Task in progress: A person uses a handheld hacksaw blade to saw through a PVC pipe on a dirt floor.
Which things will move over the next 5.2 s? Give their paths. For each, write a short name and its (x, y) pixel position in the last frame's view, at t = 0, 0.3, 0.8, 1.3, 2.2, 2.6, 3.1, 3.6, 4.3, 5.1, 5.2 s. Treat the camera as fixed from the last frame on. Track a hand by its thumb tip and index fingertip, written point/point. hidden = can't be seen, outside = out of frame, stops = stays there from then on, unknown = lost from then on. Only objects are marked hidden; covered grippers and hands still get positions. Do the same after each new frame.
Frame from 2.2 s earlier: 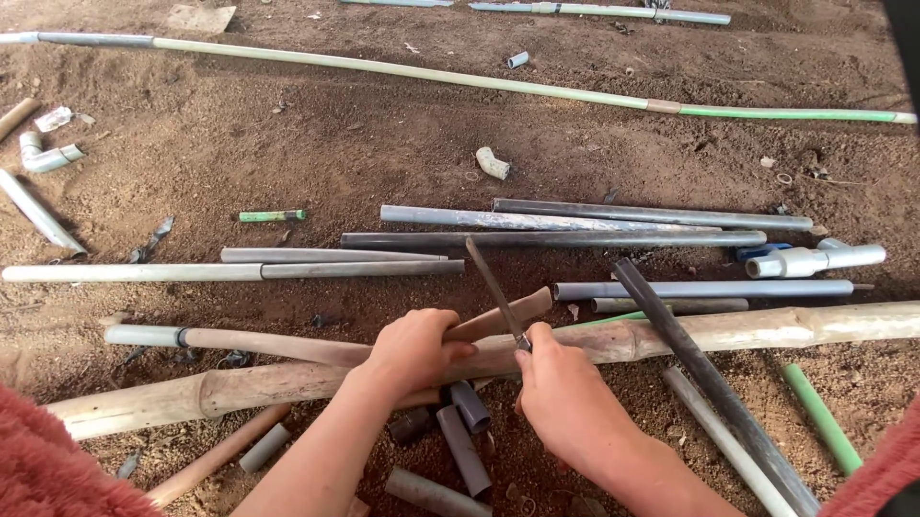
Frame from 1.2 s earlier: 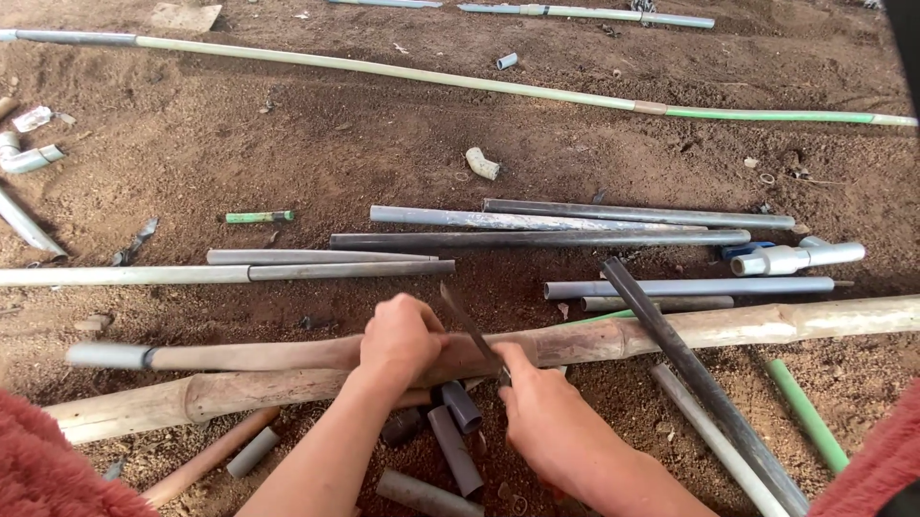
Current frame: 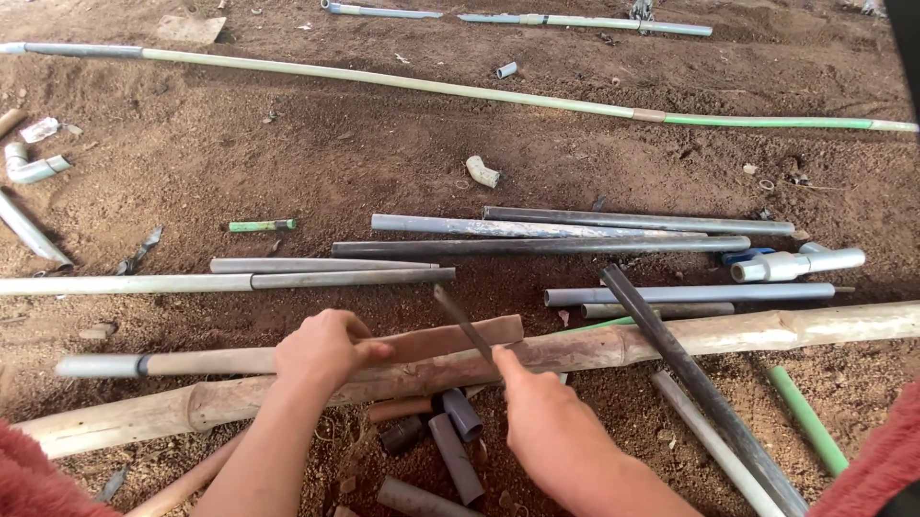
hacksaw blade with wrapped handle: (476, 337) (484, 337) (482, 346) (471, 358) (466, 360) (467, 361) (458, 355) (459, 356) (463, 365) (458, 356) (456, 357)
long bent tan PVC pipe with gray end: (287, 358) (279, 381) (293, 410) (300, 408) (306, 410) stops
left hand: (394, 352)/(365, 347) (409, 330)/(369, 353) (447, 364)/(430, 361) (430, 374)/(425, 345) (429, 371)/(437, 367) (439, 369)/(434, 371) (440, 370)/(436, 375) (439, 371)/(433, 372) (441, 373)/(433, 369) (439, 374)/(430, 354) (436, 373)/(430, 362)
right hand: (519, 404)/(498, 351) (530, 401)/(507, 357) (534, 413)/(507, 376) (513, 417)/(494, 376) (519, 441)/(497, 374) (523, 447)/(501, 376) (507, 442)/(483, 365) (510, 448)/(486, 370) (511, 437)/(494, 379) (504, 416)/(483, 374) (507, 421)/(484, 372)

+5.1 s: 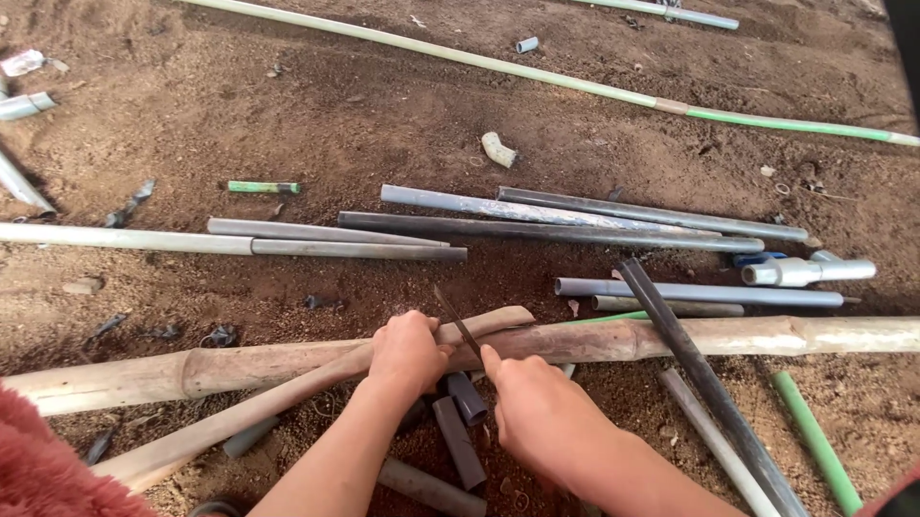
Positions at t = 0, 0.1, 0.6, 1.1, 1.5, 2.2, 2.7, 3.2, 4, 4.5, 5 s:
left hand: (443, 354)/(434, 333) (440, 353)/(434, 341) (446, 353)/(440, 347) (448, 354)/(441, 351) (445, 354)/(440, 347) (443, 352)/(437, 350) (446, 353)/(441, 352) (448, 352)/(441, 345) (443, 349)/(437, 348) (444, 351)/(435, 343) (446, 356)/(433, 333)
right hand: (516, 404)/(494, 358) (518, 409)/(495, 356) (513, 391)/(491, 350) (510, 394)/(487, 348) (510, 392)/(488, 343) (506, 382)/(481, 340) (512, 387)/(487, 348) (525, 392)/(498, 365) (513, 383)/(490, 363) stops

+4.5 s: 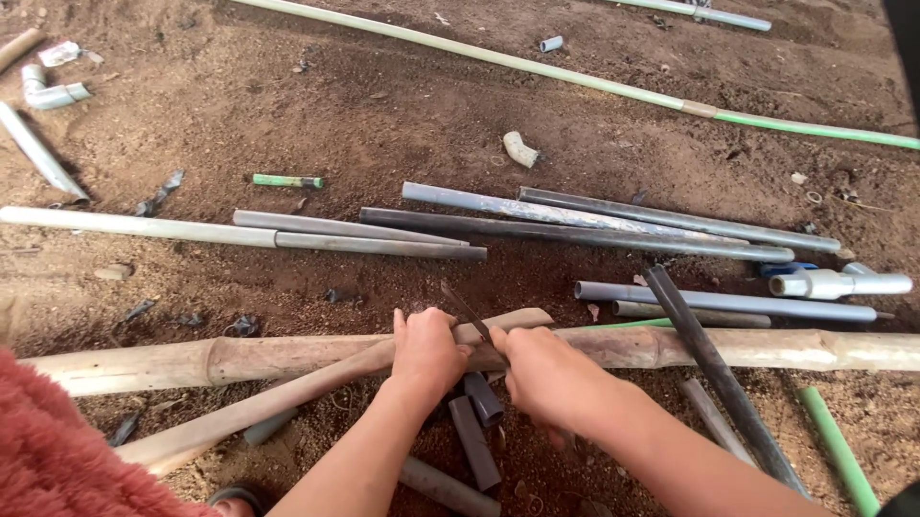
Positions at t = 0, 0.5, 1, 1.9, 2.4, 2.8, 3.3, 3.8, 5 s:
hacksaw blade with wrapped handle: (482, 329) (486, 331) (494, 333) (491, 328) (488, 325) (491, 326) (501, 327) (494, 333) (491, 327)
right hand: (533, 380)/(502, 356) (539, 379)/(507, 357) (553, 377)/(520, 386) (529, 371)/(510, 351) (519, 370)/(503, 364) (536, 363)/(502, 369) (543, 367)/(529, 351) (523, 370)/(510, 345) (505, 364)/(490, 348)

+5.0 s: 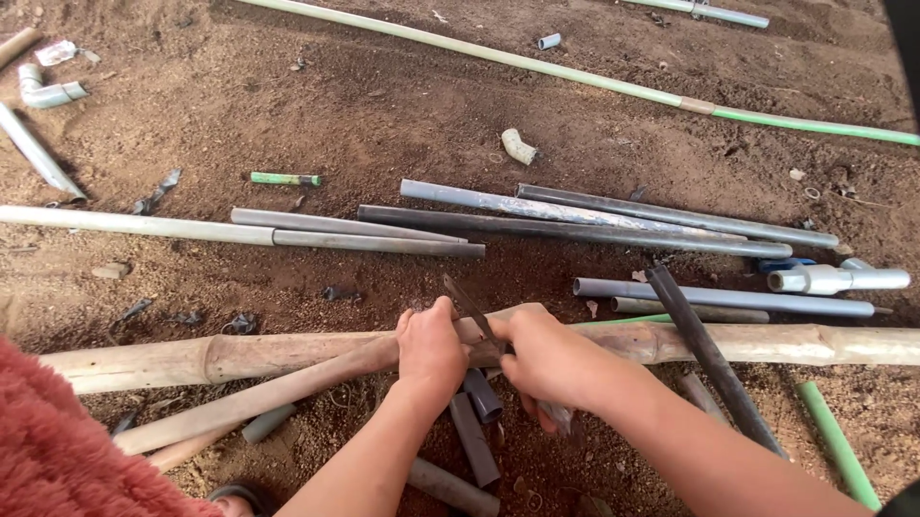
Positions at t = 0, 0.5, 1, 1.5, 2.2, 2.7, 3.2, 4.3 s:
hacksaw blade with wrapped handle: (483, 325) (486, 324) (488, 327) (488, 327) (494, 325) (504, 296) (503, 351) (506, 361)
left hand: (463, 355)/(451, 326) (462, 353)/(450, 325) (460, 354)/(447, 326) (456, 354)/(444, 325) (456, 352)/(447, 320) (457, 350)/(444, 320) (459, 350)/(446, 338) (463, 350)/(449, 347)
right hand: (498, 362)/(483, 346) (520, 364)/(505, 334) (516, 363)/(496, 351) (511, 354)/(494, 338) (522, 358)/(505, 332) (539, 337)/(525, 293) (553, 421)/(532, 361) (580, 500)/(552, 384)

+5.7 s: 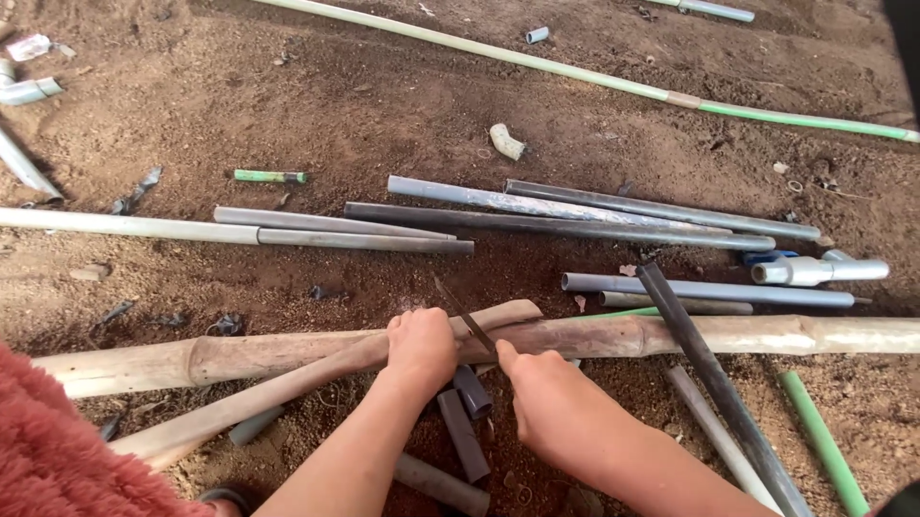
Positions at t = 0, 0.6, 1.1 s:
right hand: (528, 400)/(506, 351) (515, 384)/(495, 334) (513, 380)/(494, 340)

